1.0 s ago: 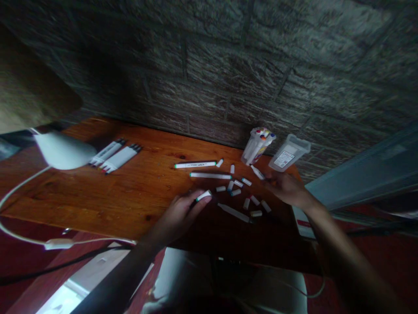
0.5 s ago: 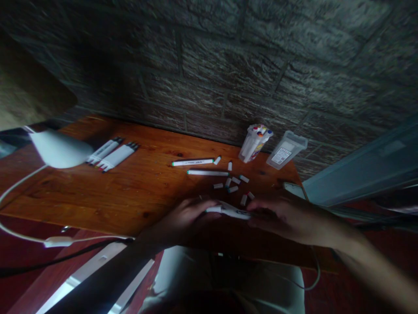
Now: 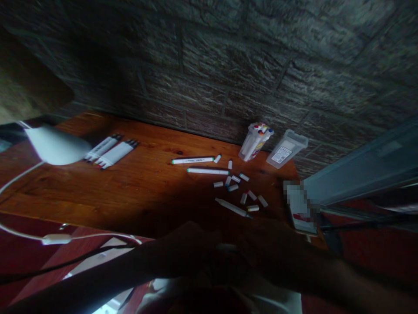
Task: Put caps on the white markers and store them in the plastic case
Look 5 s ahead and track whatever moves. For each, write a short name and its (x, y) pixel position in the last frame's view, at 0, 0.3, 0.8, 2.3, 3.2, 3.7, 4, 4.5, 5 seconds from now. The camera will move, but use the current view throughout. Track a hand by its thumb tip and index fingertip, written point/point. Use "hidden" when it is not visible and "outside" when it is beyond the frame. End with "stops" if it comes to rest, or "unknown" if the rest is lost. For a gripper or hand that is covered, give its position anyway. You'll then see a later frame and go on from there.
white marker with green ends: (229, 212) (227, 213) (223, 214) (235, 221) (271, 125) hidden hidden hidden hidden
white marker with teal ends: (233, 208) (233, 208) (233, 208) (233, 208) (233, 208) (233, 208) (233, 208) (241, 202) (237, 189)
white cap with green end: (233, 202) (245, 199) (267, 193) hidden (277, 118) hidden hidden hidden hidden
white cap with teal end: (228, 181) (228, 181) (228, 181) (228, 181) (228, 181) (228, 181) (241, 185) (271, 194) (252, 186)
left hand: (209, 252)/(210, 251) (206, 258)/(214, 249) (192, 245)/(206, 231) (231, 230)/(232, 220) (204, 149)/(205, 146) (220, 176)/(219, 177) (229, 198)/(227, 195) (237, 204)/(239, 200) (235, 192)/(240, 188)

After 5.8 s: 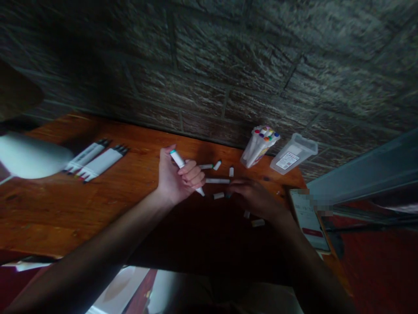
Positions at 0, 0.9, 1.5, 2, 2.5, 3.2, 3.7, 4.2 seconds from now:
white marker with teal ends: (187, 172) (199, 170) (227, 187) (267, 144) (271, 134) hidden hidden hidden
white cap with teal end: (176, 157) (176, 159) (207, 189) (242, 139) hidden hidden hidden hidden
white cap with teal end: hidden (223, 183) (245, 183) (294, 147) hidden hidden hidden hidden
left hand: (166, 136)/(177, 172) (178, 145)/(188, 164) (224, 190)/(223, 195) (217, 174)/(220, 159) (196, 158)/(198, 155) (123, 167)/(118, 160) (100, 155)/(94, 148) (119, 161)/(114, 159)
right hand: (237, 196)/(224, 196) (222, 187)/(222, 179) (250, 170)/(241, 177) (309, 136)/(289, 145) (270, 121)/(272, 124) (261, 164)/(257, 167) (262, 166)/(258, 167) (257, 165)/(254, 169)

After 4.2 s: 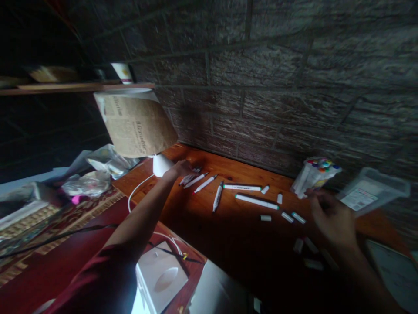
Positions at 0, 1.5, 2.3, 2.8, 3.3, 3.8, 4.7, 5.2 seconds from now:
white marker with light green caps: (242, 188) (265, 170) (342, 146) (346, 154) hidden hidden hidden hidden
white marker with green caps: (257, 201) (310, 185) (345, 158) hidden hidden hidden hidden hidden
white marker with black tip: (181, 166) (181, 166) (181, 166) (181, 166) (181, 166) (208, 193) (263, 180) (263, 183)
white cap with light blue end: (298, 217) (298, 217) (298, 217) (298, 217) (298, 217) (297, 214) (292, 206) (302, 210)
left hand: (196, 173)/(193, 171) (250, 176)/(249, 178) (311, 147)/(315, 143) (333, 155)/(334, 153) (229, 173)/(221, 176) (217, 195)/(208, 195) (265, 177)/(267, 174) (266, 184)/(268, 179)
right hand: (310, 192)/(307, 197) (328, 197)/(329, 189) (362, 146)/(361, 142) (349, 172)/(344, 169) (293, 195)/(288, 194) (293, 211)/(292, 210) (296, 211)/(293, 198) (302, 214)/(301, 210)

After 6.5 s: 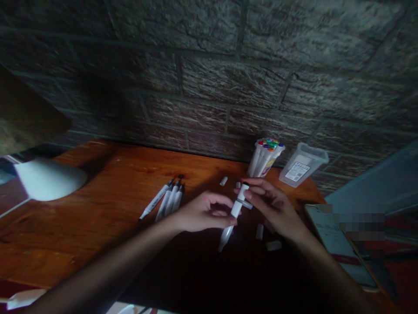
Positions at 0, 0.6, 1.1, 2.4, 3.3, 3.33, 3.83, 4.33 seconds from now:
white marker with black tip: (231, 222) (205, 201) (223, 201) (227, 224) stops
white marker with blue tip: (155, 201) (155, 201) (155, 201) (225, 206) (197, 179) (194, 178) (181, 172) (203, 177)
white cap with black end: (243, 192) (202, 181) (231, 195) (237, 207) stops
white cap with light blue end: hidden (259, 203) hidden (257, 183) (199, 158) (193, 158) (160, 157) (180, 165)
white cap with blue end: (223, 181) (223, 181) (223, 181) (223, 181) (223, 181) (223, 181) (217, 193) (224, 188)
left hand: (237, 227)/(242, 216) (205, 166)/(196, 197) (229, 206)/(232, 207) (231, 214)/(226, 214) (199, 148)/(196, 172) (194, 147)/(191, 170) (157, 149)/(165, 168) (180, 155)/(184, 162)
right hand: (248, 194)/(243, 182) (257, 187)/(253, 183) (254, 201)/(255, 205) (264, 183)/(260, 175) (234, 176)/(226, 165) (231, 178)/(223, 169) (226, 196)/(221, 195) (227, 194)/(223, 189)

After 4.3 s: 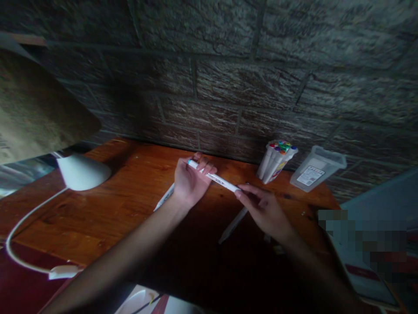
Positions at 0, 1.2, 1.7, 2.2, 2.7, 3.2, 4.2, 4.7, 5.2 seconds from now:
white marker with blue tip: (213, 176) (309, 135) (306, 133) (304, 131) (302, 129) (313, 136) (309, 141) (290, 153) hidden
white marker with dark tip: (165, 197) (165, 197) (165, 197) (165, 197) (161, 200) (168, 176) (184, 156) (200, 176) (200, 173)
white cap with light blue end: (193, 164) (331, 120) (329, 113) (327, 106) (325, 98) (338, 103) (333, 113) hidden hidden
right hand: (236, 194)/(232, 189) (321, 124)/(321, 124) unknown

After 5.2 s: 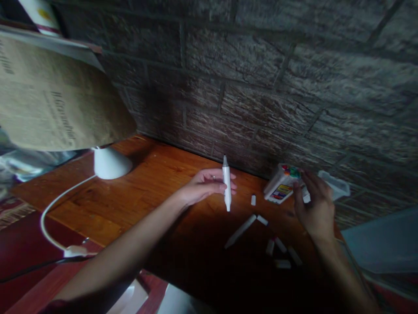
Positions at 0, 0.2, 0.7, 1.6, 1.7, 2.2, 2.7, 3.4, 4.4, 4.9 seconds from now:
white marker with dark tip: (227, 183) (231, 187) (242, 196) (235, 188) (235, 188) (235, 187) (235, 185) (234, 186) (203, 193) (224, 216)
white cap with purple end: (263, 220) (263, 220) (263, 220) (266, 210) (267, 210) (271, 207) (270, 209) (267, 214) (266, 215) (271, 216)
left hand: (228, 191)/(235, 179) (231, 191)/(237, 180) (241, 199)/(245, 189) (233, 187)/(235, 179) (232, 187)/(235, 178) (233, 187)/(238, 176) (234, 186)/(239, 176) (233, 183)/(237, 175) (210, 196)/(211, 190) (226, 204)/(216, 207)
right hand: (296, 187)/(300, 172) (290, 190)/(299, 173) (290, 205)/(286, 204) (265, 217)/(266, 208) (265, 217)/(267, 208) (271, 213)/(271, 204) (272, 215)/(270, 208) (267, 218)/(265, 214) (269, 218)/(267, 216) (288, 274)/(277, 266)

